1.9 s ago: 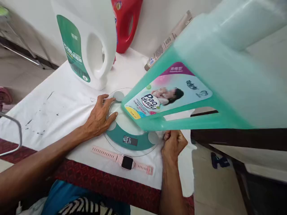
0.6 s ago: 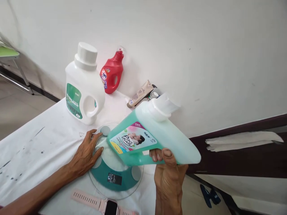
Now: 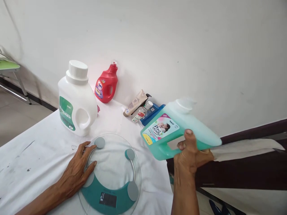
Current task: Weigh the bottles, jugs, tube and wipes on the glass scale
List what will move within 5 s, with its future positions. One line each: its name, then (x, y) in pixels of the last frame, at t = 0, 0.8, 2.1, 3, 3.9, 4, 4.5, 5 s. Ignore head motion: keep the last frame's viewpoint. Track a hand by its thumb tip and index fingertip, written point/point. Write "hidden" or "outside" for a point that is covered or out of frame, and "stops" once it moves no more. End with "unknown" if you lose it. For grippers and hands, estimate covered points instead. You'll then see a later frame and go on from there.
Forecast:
translucent green detergent jug: (176, 131) (155, 119) stops
white detergent jug with green label: (77, 103) (77, 103) (137, 130) (153, 148) (153, 148) (153, 148) (153, 148) (146, 152)

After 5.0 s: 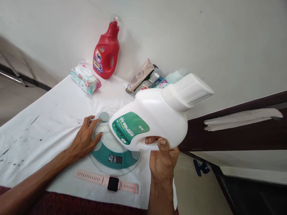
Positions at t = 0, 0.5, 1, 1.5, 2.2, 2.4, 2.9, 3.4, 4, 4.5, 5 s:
white detergent jug with green label: (152, 119) (169, 115) (165, 99) (163, 101) stops
pack of wet wipes: (85, 78) (85, 78) (85, 78) (85, 78) (85, 81) (92, 80) (130, 123) (122, 138) (122, 138) (122, 138) (118, 134)
left hand: (101, 131)/(101, 120) (100, 131)/(101, 119) (100, 130)/(102, 119) (99, 132)/(101, 119) (98, 134)/(100, 120) (99, 134)/(100, 120) (98, 131)/(101, 121) (96, 128)/(101, 121) stops
right hand: (160, 136)/(153, 143) (184, 117)/(184, 135) (174, 99)/(173, 111) (158, 91)/(165, 89) (81, 85)/(92, 77) (86, 81)/(96, 79) (123, 130)/(132, 118) (148, 146)/(146, 132) (153, 141)/(146, 139) (151, 141)/(145, 139) (113, 144)/(130, 127)

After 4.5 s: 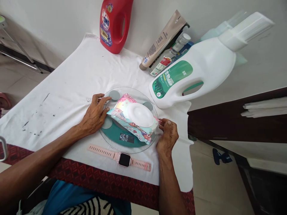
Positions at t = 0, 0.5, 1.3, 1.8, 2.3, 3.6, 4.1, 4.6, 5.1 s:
red OMO detergent bottle: (116, 21) (116, 21) (116, 21) (116, 21) (113, 18) (171, 93) (179, 90) stops
pack of wet wipes: (135, 117) (130, 113) (183, 125) stops
right hand: (170, 121)/(162, 120) (125, 123)/(144, 105) (180, 122)/(198, 127) (142, 59)/(157, 54) (108, 14)/(118, 21) (160, 108)/(173, 129) (186, 134)/(168, 138) (175, 129)/(160, 141) (168, 128)/(161, 141)

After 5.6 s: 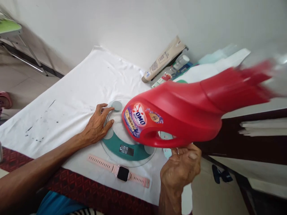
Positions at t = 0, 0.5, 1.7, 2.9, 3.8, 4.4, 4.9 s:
red OMO detergent bottle: (177, 113) (167, 113) (156, 68) (158, 67) stops
pack of wet wipes: (168, 143) (168, 143) (168, 143) hidden (137, 126) stops
right hand: (190, 148)/(178, 143) (189, 129)/(173, 140) (158, 67)/(167, 72) unknown

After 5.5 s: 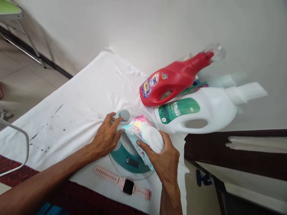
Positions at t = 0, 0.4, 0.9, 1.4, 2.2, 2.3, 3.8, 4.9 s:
white detergent jug with green label: (200, 110) (200, 110) (200, 110) (200, 110) (213, 127) (226, 135) (208, 146) (208, 146)
pack of wet wipes: (144, 137) (128, 85) (127, 58) stops
right hand: (139, 140)/(154, 132) (123, 82)/(135, 78) (128, 63)/(133, 53) (165, 107)/(185, 95) (234, 128)/(229, 140) (247, 140)/(242, 153) (197, 159)/(178, 163) (194, 158)/(181, 157)

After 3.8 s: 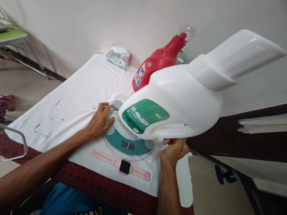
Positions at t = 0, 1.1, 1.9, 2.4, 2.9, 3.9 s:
white detergent jug with green label: (175, 102) (175, 102) (165, 98) (119, 37) (113, 42) (114, 37)
red OMO detergent bottle: (157, 64) (157, 64) (157, 64) (157, 64) (157, 64) (153, 68)
right hand: (186, 132)/(171, 141) (184, 133)/(173, 135) (193, 103)/(196, 126) (127, 19)/(136, 39) (120, 28)/(122, 43) (163, 63)/(164, 71)

